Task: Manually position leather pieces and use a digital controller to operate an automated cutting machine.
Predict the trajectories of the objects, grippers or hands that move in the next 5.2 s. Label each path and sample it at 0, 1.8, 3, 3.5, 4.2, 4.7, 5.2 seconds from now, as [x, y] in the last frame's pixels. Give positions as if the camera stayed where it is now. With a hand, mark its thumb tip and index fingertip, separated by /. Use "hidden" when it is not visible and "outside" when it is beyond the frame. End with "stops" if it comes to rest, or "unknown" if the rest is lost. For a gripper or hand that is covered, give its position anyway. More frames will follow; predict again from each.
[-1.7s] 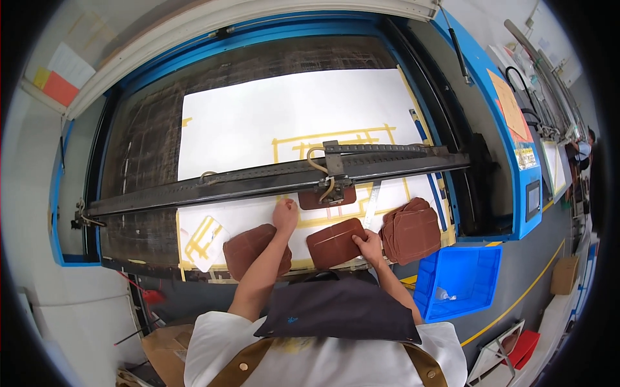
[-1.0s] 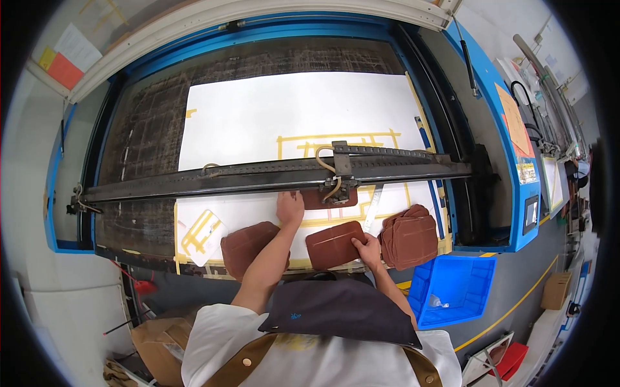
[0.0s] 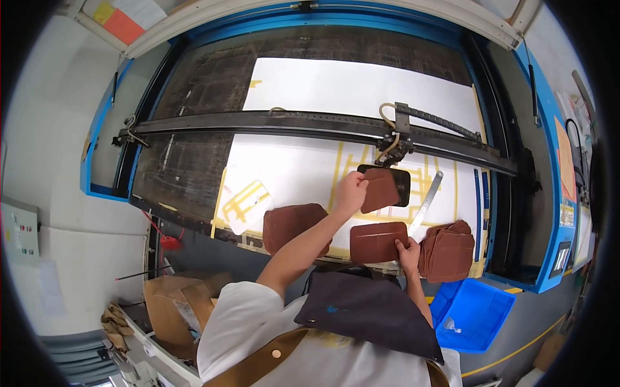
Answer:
brown leather piece: [380, 190] [293, 227] stops
brown leather piece: [378, 242] [382, 187] stops
steel ruler: [425, 204] [425, 204] [425, 204] [424, 212] [407, 208] [389, 208] [387, 209]
left hand: [365, 182]/[361, 178] [360, 192]/[355, 184] [378, 195]/[384, 178] [374, 221]/[381, 206] [372, 227]/[376, 208] [371, 213]/[385, 201] [375, 205]/[391, 195]
right hand: [397, 241]/[398, 240] [404, 196]/[406, 191] [383, 194]/[388, 176] [407, 235]/[423, 221] [392, 228]/[406, 210] [378, 224]/[391, 198] [382, 220]/[390, 199]

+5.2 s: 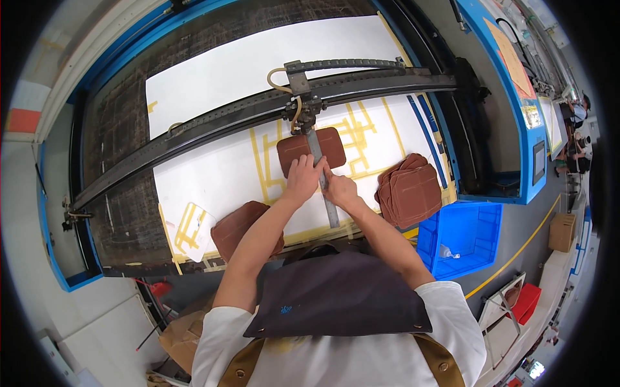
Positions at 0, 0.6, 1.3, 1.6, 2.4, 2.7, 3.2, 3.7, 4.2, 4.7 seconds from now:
steel ruler: [323, 177] [323, 177] [322, 177] [321, 178] [320, 177] [339, 165] [363, 176] stops
left hand: [311, 174]/[324, 157] [317, 184]/[325, 169] [317, 185]/[324, 170] [315, 189]/[324, 171] [319, 206]/[323, 196] [324, 209]/[325, 202] [320, 217]/[322, 212] [321, 216]/[321, 209] [315, 211]/[314, 206] [310, 208]/[306, 206]
right hand: [327, 185]/[326, 160] [328, 163]/[328, 148] [326, 155]/[325, 136] [345, 163]/[344, 147] [329, 196]/[331, 194] [344, 194]/[344, 194] [450, 181]/[457, 174] [538, 166]/[536, 164] [538, 167]/[542, 164] [531, 159]/[539, 158]

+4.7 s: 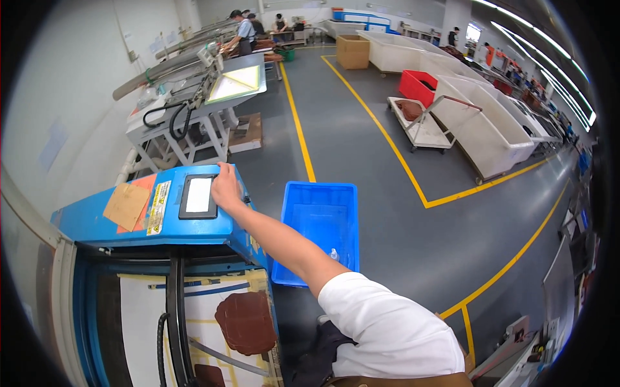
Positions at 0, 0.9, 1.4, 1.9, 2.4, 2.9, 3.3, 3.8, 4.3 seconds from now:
right hand: [219, 178]/[220, 163] [244, 184]/[243, 170] [270, 289]/[268, 285] [260, 287]/[259, 274] [261, 289]/[257, 276] [264, 287]/[261, 274] [263, 285]/[259, 271] [261, 287]/[252, 274] [249, 298]/[231, 286]

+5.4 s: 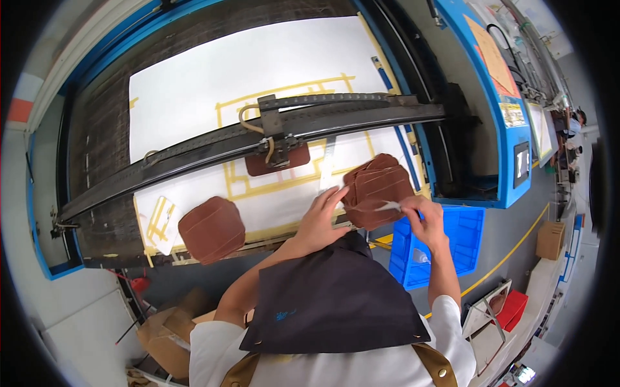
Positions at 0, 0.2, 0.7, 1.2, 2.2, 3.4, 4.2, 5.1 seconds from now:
brown leather piece: [277, 157] [277, 157] [277, 157] [276, 152] [210, 230] stops
brown leather piece: [375, 207] [366, 221] [362, 196] [360, 196] [360, 190] [277, 155] stops
left hand: [347, 224]/[347, 197] [351, 225]/[354, 206] [313, 200]/[312, 197] [262, 163]/[238, 150] [185, 240]/[172, 235] [254, 167]/[243, 157] [272, 158]/[268, 143] [326, 215]/[323, 200]
right hand: [406, 207]/[406, 205] [396, 220]/[398, 218] [386, 181]/[390, 175] [382, 194]/[386, 191] [360, 181]/[356, 175] [304, 155]/[306, 143] [282, 155]/[281, 136] [320, 176]/[339, 154]

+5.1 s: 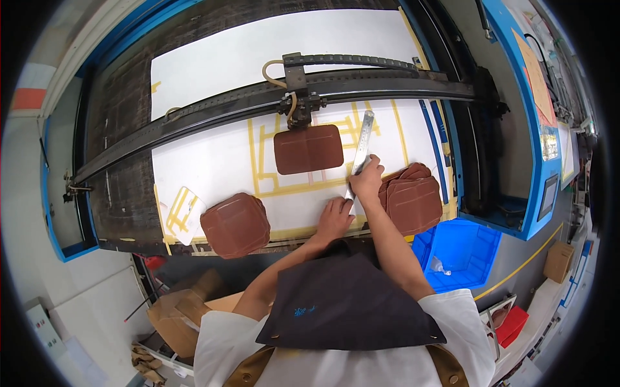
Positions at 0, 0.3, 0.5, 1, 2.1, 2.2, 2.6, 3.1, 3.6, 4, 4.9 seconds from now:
steel ruler: [359, 163] [360, 164] [363, 164] [347, 163] [315, 169] stops
left hand: [353, 217]/[352, 202] [349, 214]/[351, 195] [344, 212]/[348, 190] [341, 212]/[339, 205] [328, 214]/[323, 200] [327, 214]/[323, 200] [328, 206]/[323, 191] [325, 192]/[321, 174] [325, 188]/[320, 172] [324, 186]/[320, 169] [321, 178]/[321, 164]
right hand: [352, 176]/[373, 156] [350, 177]/[371, 158] [353, 177]/[370, 159] [342, 179]/[348, 169] [319, 177]/[322, 151] [319, 177]/[322, 151] [337, 154]/[340, 138] [333, 152]/[342, 138] [334, 154]/[343, 141] [337, 149]/[343, 149] [335, 145]/[342, 149]

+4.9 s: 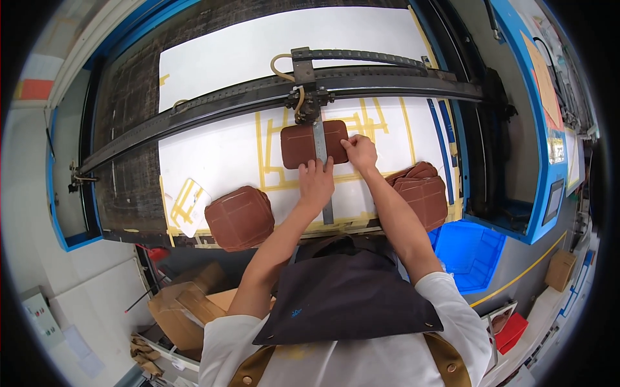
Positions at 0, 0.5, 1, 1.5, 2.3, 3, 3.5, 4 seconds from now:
steel ruler: [323, 165] [321, 166] [322, 166] [322, 165] [320, 163] [369, 167] stops
left hand: [326, 174]/[326, 160] [325, 177]/[326, 162] [321, 187]/[322, 173] [324, 196]/[316, 183] [319, 193]/[315, 180] [349, 199]/[349, 184] [333, 213]/[330, 209] [340, 215]/[338, 212]
right hand: [341, 141]/[348, 145] [343, 142]/[350, 146] [338, 189]/[340, 185] [330, 196]/[332, 188] [329, 194]/[329, 187] [437, 210]/[441, 203] [554, 206]/[553, 204] [563, 219]/[566, 216]

